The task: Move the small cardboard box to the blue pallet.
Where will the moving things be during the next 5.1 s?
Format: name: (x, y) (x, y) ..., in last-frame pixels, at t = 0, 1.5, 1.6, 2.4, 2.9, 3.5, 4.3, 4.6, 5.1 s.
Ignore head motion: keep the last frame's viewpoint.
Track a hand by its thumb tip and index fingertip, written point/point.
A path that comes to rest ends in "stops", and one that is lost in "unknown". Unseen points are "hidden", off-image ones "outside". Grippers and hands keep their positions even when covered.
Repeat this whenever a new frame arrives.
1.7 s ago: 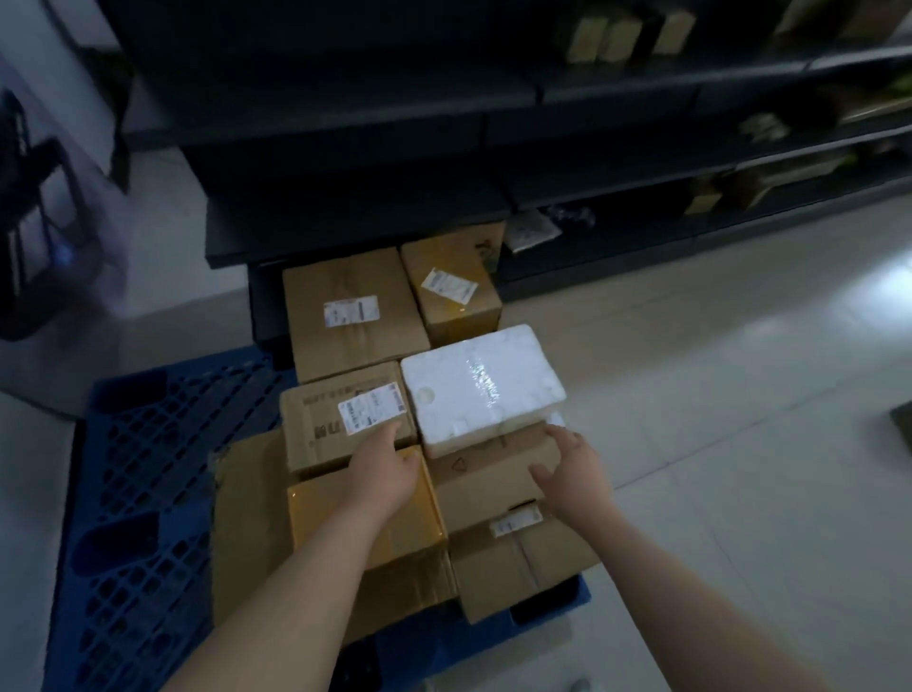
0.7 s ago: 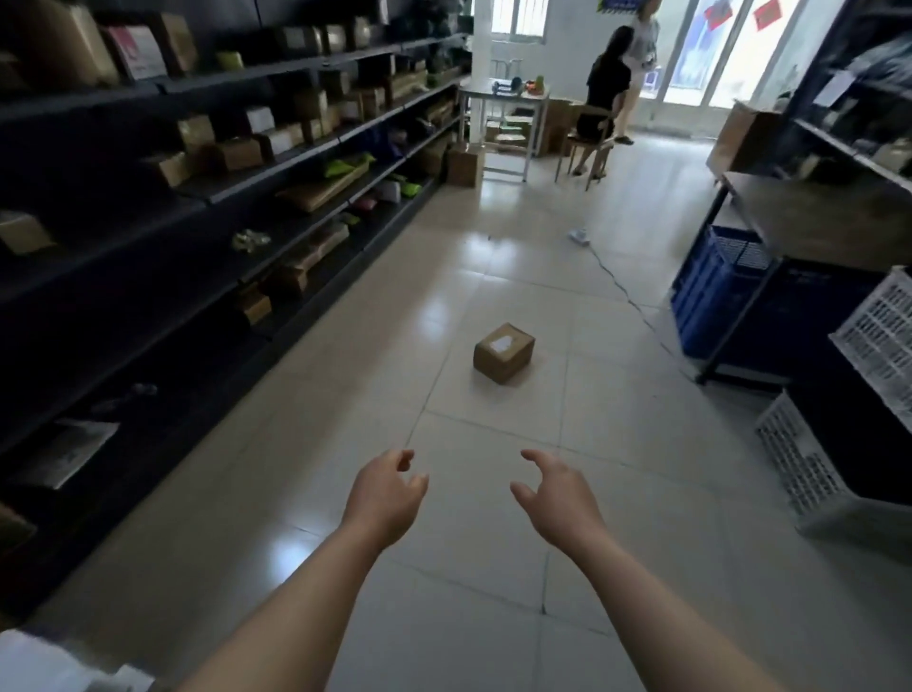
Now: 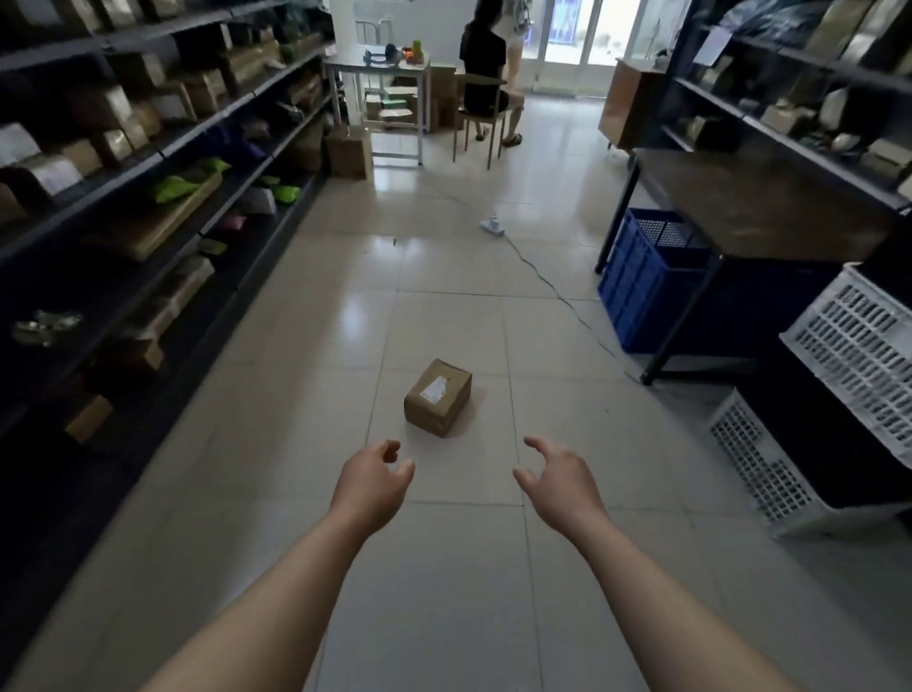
small cardboard box with torn white label: (437, 397) (437, 397) (437, 397) (442, 402) (422, 389) (382, 339) (435, 422) (500, 588) outside
left hand: (411, 461)/(396, 444) (416, 325)/(408, 333) (418, 338)/(410, 346) (430, 401)/(424, 410) (409, 388)/(401, 399) (387, 337)/(383, 356) (492, 417)/(498, 461) (608, 611)/outside outside
right hand: (515, 469)/(525, 441) (451, 312)/(450, 311) (452, 322)/(450, 320) (451, 379)/(455, 371) (430, 364)/(432, 353) (390, 298)/(375, 288) (424, 357)/(412, 341) (473, 502)/(451, 469) outside

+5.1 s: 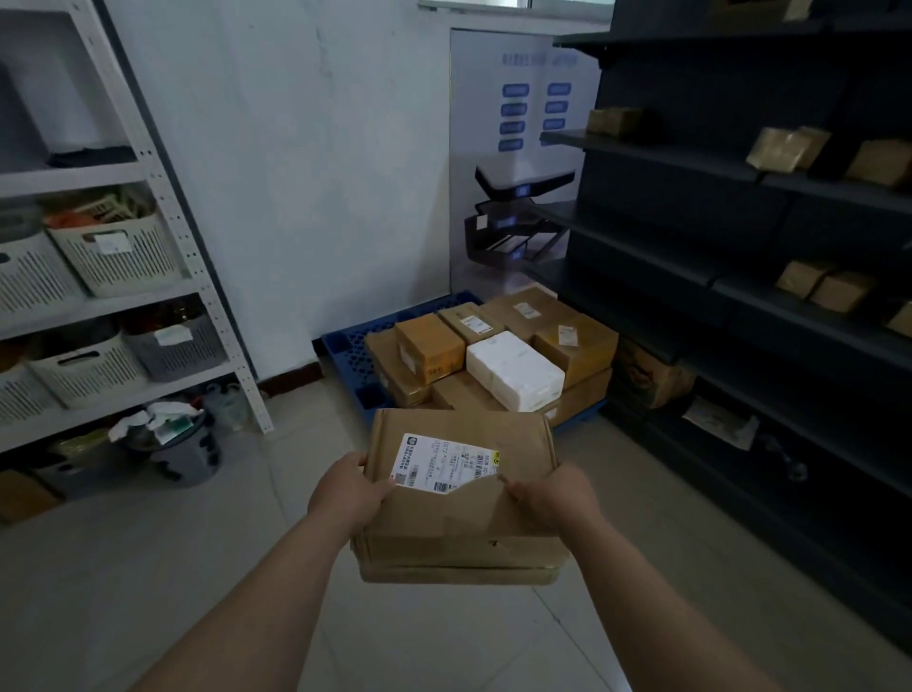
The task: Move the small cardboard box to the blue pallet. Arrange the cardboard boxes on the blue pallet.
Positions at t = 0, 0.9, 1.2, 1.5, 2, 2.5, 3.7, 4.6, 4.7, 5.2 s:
small cardboard box with torn white label: (459, 489) (436, 338) (447, 333) (459, 339) (464, 357) (463, 378) (468, 385) stops
left hand: (397, 474)/(372, 455) (398, 314)/(386, 309) (414, 307)/(408, 304) (430, 312)/(426, 309) (436, 329)/(437, 326) (442, 351)/(445, 346) (445, 357)/(447, 352) (407, 424)/(405, 418) (409, 429)/(403, 420) (415, 420)/(401, 414)
right hand: (505, 481)/(544, 479) (460, 330)/(491, 336) (461, 324)/(487, 340) (474, 331)/(497, 349) (475, 354)/(492, 366) (469, 378)/(484, 390) (470, 390)/(492, 400) (417, 449)/(438, 451) (416, 452)/(437, 451) (410, 443)/(433, 428)

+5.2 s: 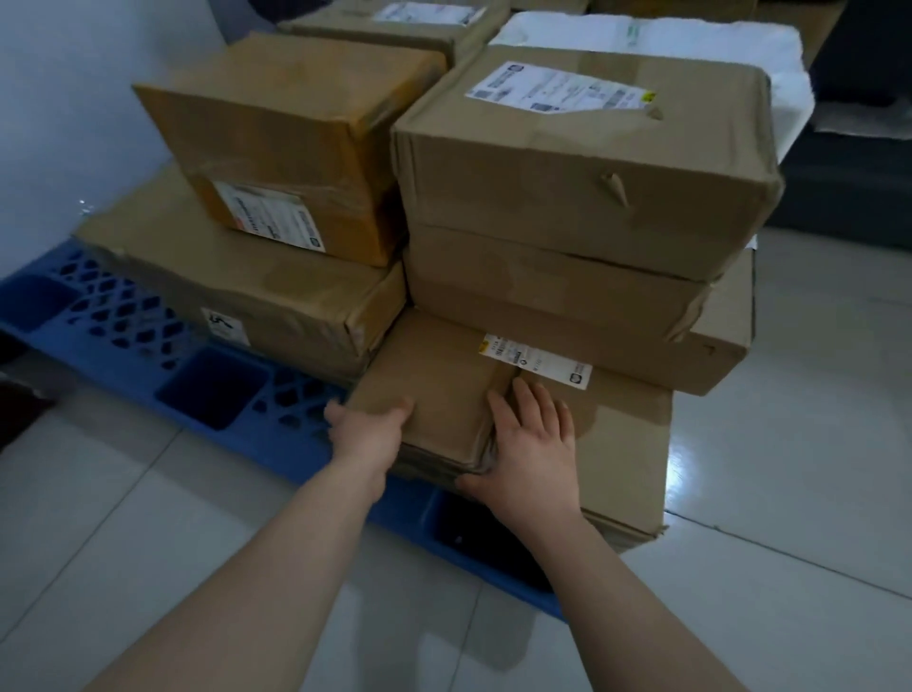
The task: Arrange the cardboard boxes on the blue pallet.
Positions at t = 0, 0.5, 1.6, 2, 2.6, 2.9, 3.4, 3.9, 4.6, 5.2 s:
left hand: (412, 387)/(343, 391) (383, 391)/(357, 395) (344, 351)/(366, 366) (318, 356)/(315, 375) (165, 321)/(143, 322) (179, 295)/(168, 290) (169, 303)/(160, 290) (146, 289)/(165, 307) (226, 265)/(205, 285) (404, 339)/(367, 331)
right hand: (452, 468)/(491, 379) (464, 453)/(496, 372) (412, 431)/(449, 357) (351, 398)/(389, 347) (347, 365)/(380, 340) (356, 359)/(374, 345) (356, 365)/(368, 365) (313, 370)/(372, 330) (339, 341)/(379, 317) (625, 411)/(625, 440)

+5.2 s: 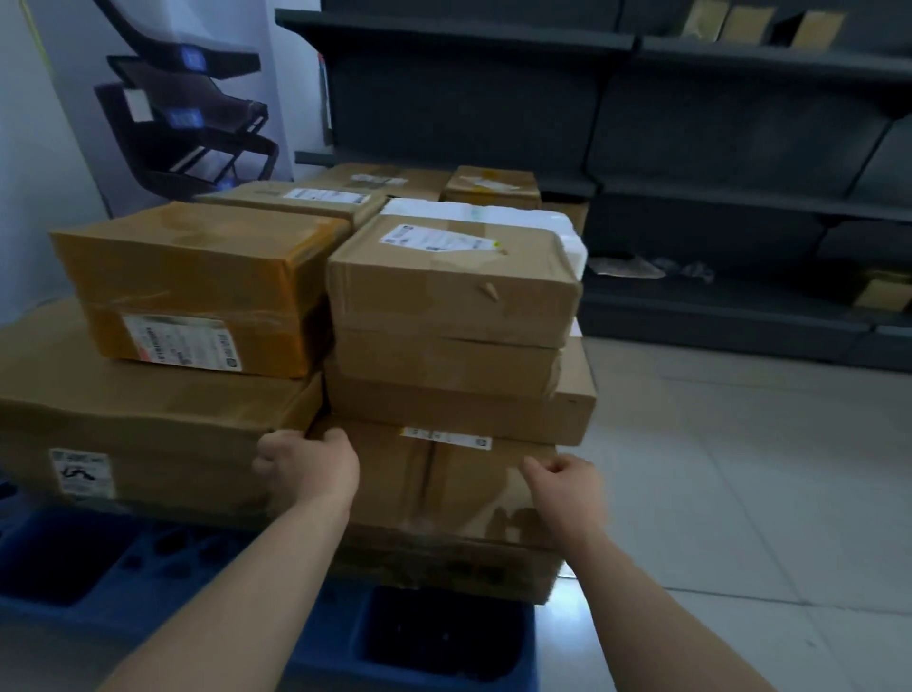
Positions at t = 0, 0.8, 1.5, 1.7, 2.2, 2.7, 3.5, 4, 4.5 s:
left hand: (330, 434)/(291, 434) (501, 404)/(450, 405) (462, 402)/(430, 416) (458, 409)/(428, 415) (563, 403)/(546, 409) (662, 279)/(644, 306) (545, 185)/(552, 193) unknown
right hand: (526, 461)/(532, 483) (562, 430)/(568, 401) (564, 384)/(578, 360) (555, 381)/(572, 357) (614, 360)/(600, 348) (742, 252)/(713, 260) (575, 197)/(569, 213) (523, 173)/(528, 171) (510, 169)/(507, 154)

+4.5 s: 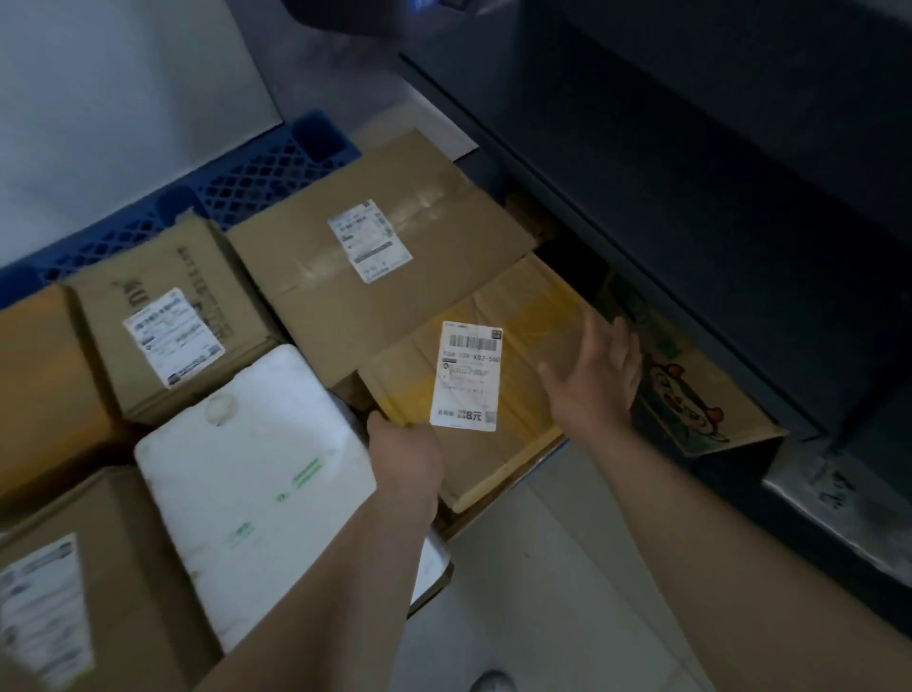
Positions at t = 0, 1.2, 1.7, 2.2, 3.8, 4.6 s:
small cardboard box with torn white label: (93, 592) (93, 592) (149, 623) (172, 621) (172, 621) (180, 591)
cardboard box wrapped in orange tape: (50, 399) (50, 399) (50, 399) (38, 398) outside outside
left hand: (413, 428)/(393, 412) (72, 540)/(10, 532) (27, 590)/outside outside outside (9, 595)/(1, 596)
right hand: (546, 360)/(594, 305) (256, 488)/(280, 428) (105, 520)/(142, 485) (170, 350)/(214, 291) (193, 402)/(221, 330) (132, 535)/(160, 537)

